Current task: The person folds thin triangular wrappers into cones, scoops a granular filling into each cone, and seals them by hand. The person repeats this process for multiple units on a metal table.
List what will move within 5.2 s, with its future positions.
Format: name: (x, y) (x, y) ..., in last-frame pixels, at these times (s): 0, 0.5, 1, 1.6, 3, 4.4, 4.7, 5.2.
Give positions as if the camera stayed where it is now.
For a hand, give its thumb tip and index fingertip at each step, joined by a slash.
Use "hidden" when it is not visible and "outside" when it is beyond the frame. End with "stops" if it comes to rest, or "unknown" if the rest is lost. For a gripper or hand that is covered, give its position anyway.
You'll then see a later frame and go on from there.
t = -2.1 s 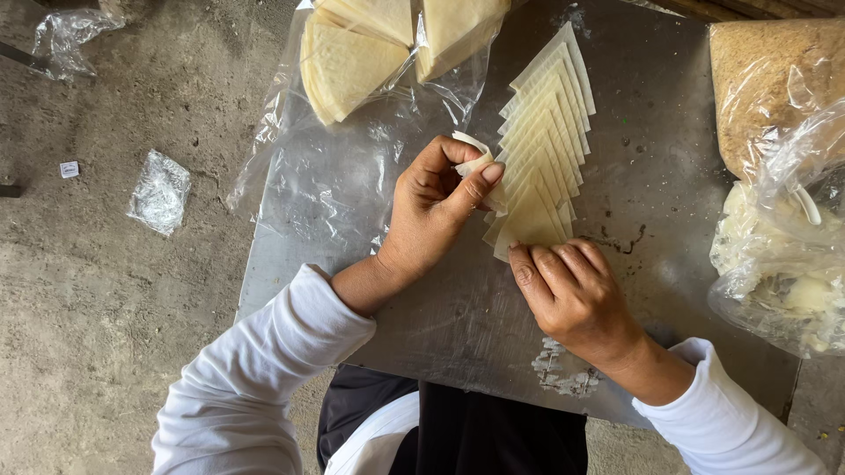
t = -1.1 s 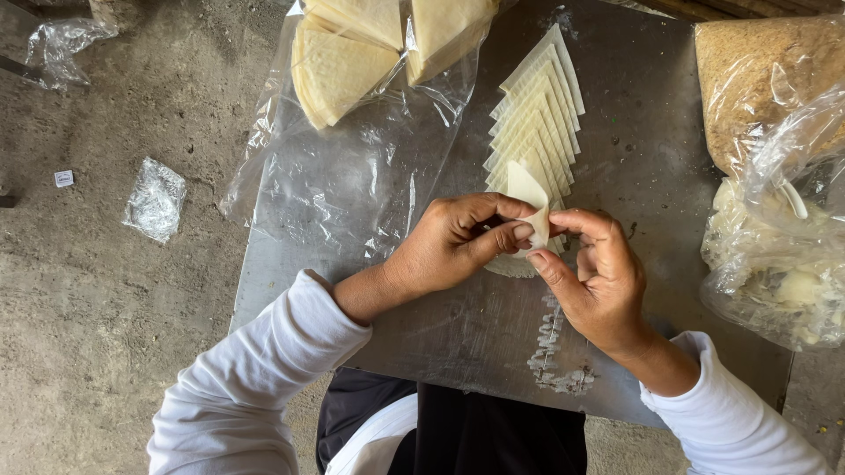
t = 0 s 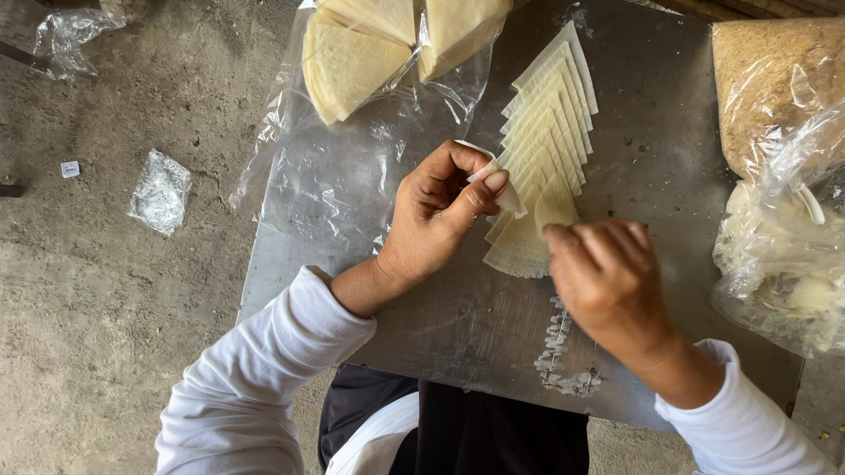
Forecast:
thin pale triangular wrapper: (499, 186) (502, 190) (509, 199) (545, 229) (537, 260) (531, 272) stops
thin pale triangular wrapper: (554, 211) (535, 243) (527, 262) (527, 262) hidden hidden hidden hidden
left hand: (493, 183)/(490, 179) (497, 186)/(491, 183) (501, 195)/(497, 191) (528, 245)/(540, 233) (509, 240)/(513, 150) (521, 245)/(515, 139) (528, 248)/(526, 141) (524, 250)/(523, 144)
right hand: (555, 239)/(556, 228) (517, 283)/(517, 262) (517, 283)/(524, 265) (564, 246)/(575, 225) (530, 288)/(529, 278) (573, 290)/(570, 271) (836, 340)/(828, 302) (826, 303)/(837, 283)

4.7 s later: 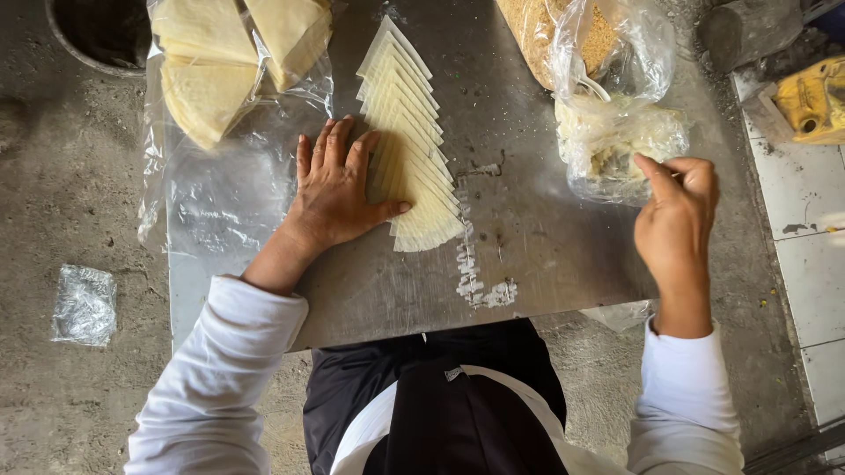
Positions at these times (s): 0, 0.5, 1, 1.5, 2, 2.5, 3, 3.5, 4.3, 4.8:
left hand: (407, 212)/(369, 127) (405, 215)/(368, 131) (406, 215)/(370, 131) (404, 215)/(364, 136) (403, 213)/(363, 138) (406, 219)/(363, 142) (407, 216)/(365, 142) (406, 218)/(368, 138) (403, 214)/(380, 157) (407, 211)/(381, 149)
right hand: (656, 191)/(635, 165) (647, 172)/(647, 154) (658, 165)/(633, 158) (452, 221)/(419, 196) (432, 215)/(403, 185) (417, 236)/(419, 183) (430, 243)/(411, 197) (429, 213)/(412, 179) (420, 165)/(409, 113) (682, 200)/(657, 170)

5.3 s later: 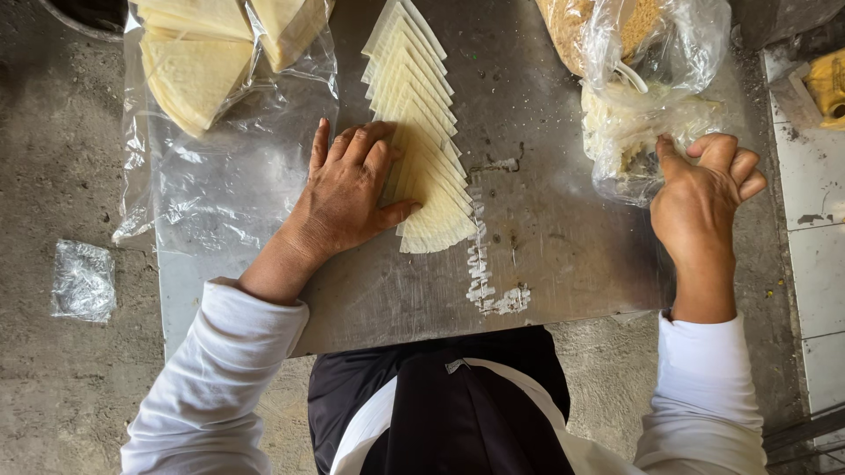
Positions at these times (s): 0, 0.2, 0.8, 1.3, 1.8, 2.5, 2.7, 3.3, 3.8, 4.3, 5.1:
left hand: (414, 212)/(389, 143) (412, 212)/(389, 144) (414, 214)/(379, 129) (417, 209)/(388, 136) (415, 213)/(387, 139) (418, 193)/(386, 130) (408, 169)/(383, 119) (394, 113)/(384, 80) (392, 118)/(382, 83) stops
right hand: (679, 184)/(662, 150) (683, 186)/(654, 171) (476, 162)/(434, 141) (444, 139)/(409, 118) (464, 141)/(419, 144) (451, 83)/(408, 86) (450, 75)/(406, 76) (449, 76)/(415, 66) (422, 101)/(410, 61) (406, 95)/(399, 38) (403, 61)/(388, 28)

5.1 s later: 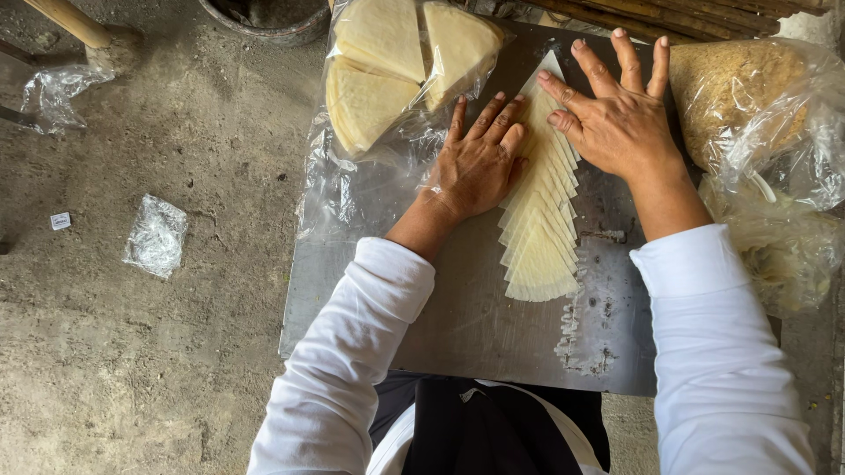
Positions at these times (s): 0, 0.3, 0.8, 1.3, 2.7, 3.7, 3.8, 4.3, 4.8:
left hand: (524, 159)/(514, 131) (524, 159)/(515, 133) (526, 152)/(517, 112) (522, 148)/(515, 119) (513, 151)/(510, 120) (512, 153)/(504, 124) (512, 154)/(504, 124) (509, 156)/(504, 125) (516, 152)/(509, 117)
right hand: (551, 115)/(542, 82) (555, 98)/(560, 63) (844, 279)/(800, 239) (772, 284)/(768, 253) (566, 116)/(535, 81) (588, 92)/(535, 79) (585, 85)/(535, 71) (596, 90)/(575, 72) (818, 319)/(768, 287)

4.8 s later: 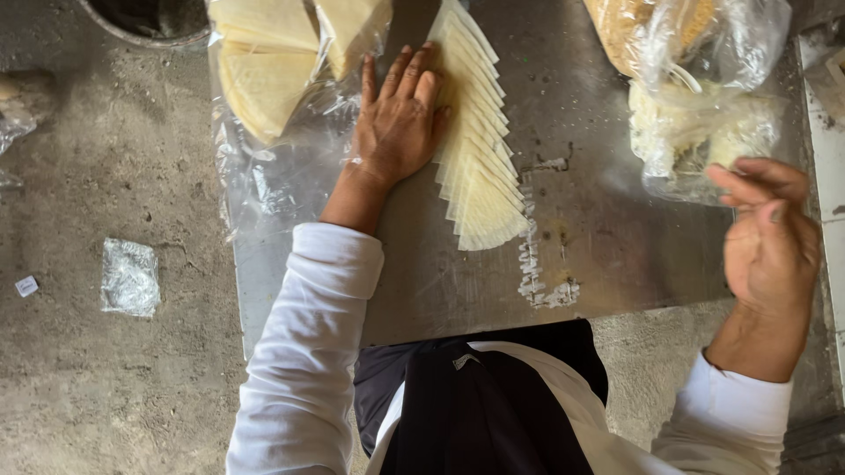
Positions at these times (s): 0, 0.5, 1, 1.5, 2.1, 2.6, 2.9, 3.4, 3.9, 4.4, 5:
left hand: (447, 105)/(431, 70) (442, 109)/(431, 76) (440, 109)/(429, 79) (441, 112)/(429, 75) (469, 185)/(466, 171) (460, 254)/(465, 241) (462, 255)/(469, 245) (472, 250)/(464, 237) (513, 318)/(520, 308) (506, 301)/(530, 279) (477, 252)/(478, 229)
right hand: (767, 201)/(719, 180) (686, 234)/(691, 187) (703, 234)/(675, 220) (706, 220)/(714, 219) (512, 226)/(505, 211) (504, 283)/(497, 279) (496, 275)/(491, 253) (497, 256)/(491, 235) (520, 334)/(506, 333) (519, 317)/(500, 307) (509, 263)/(497, 248)

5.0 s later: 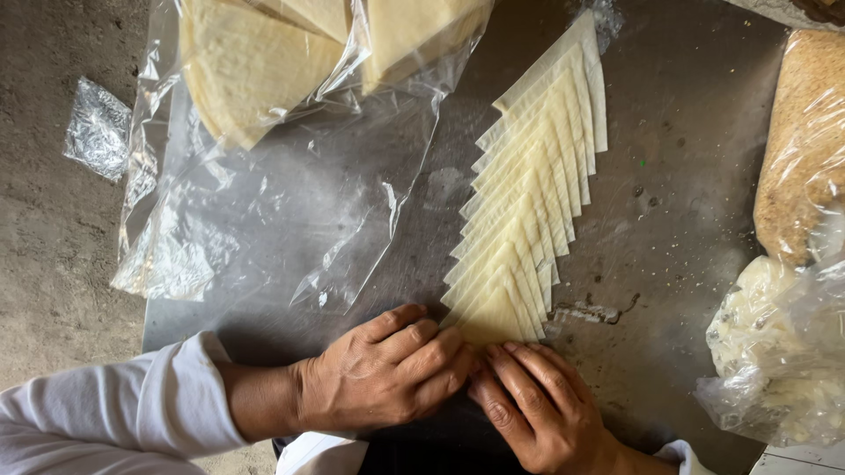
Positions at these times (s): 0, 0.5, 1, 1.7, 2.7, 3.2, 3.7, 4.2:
left hand: (452, 379)/(468, 351) (459, 366)/(451, 349) (466, 390)/(452, 355) (464, 385)/(454, 354) (463, 383)/(455, 351) (461, 384)/(451, 357) (461, 377)/(459, 342) (458, 377)/(455, 345)
right hand: (487, 394)/(483, 367) (485, 372)/(478, 350) (471, 396)/(472, 368) (476, 393)/(470, 364) (482, 388)/(475, 358) stops

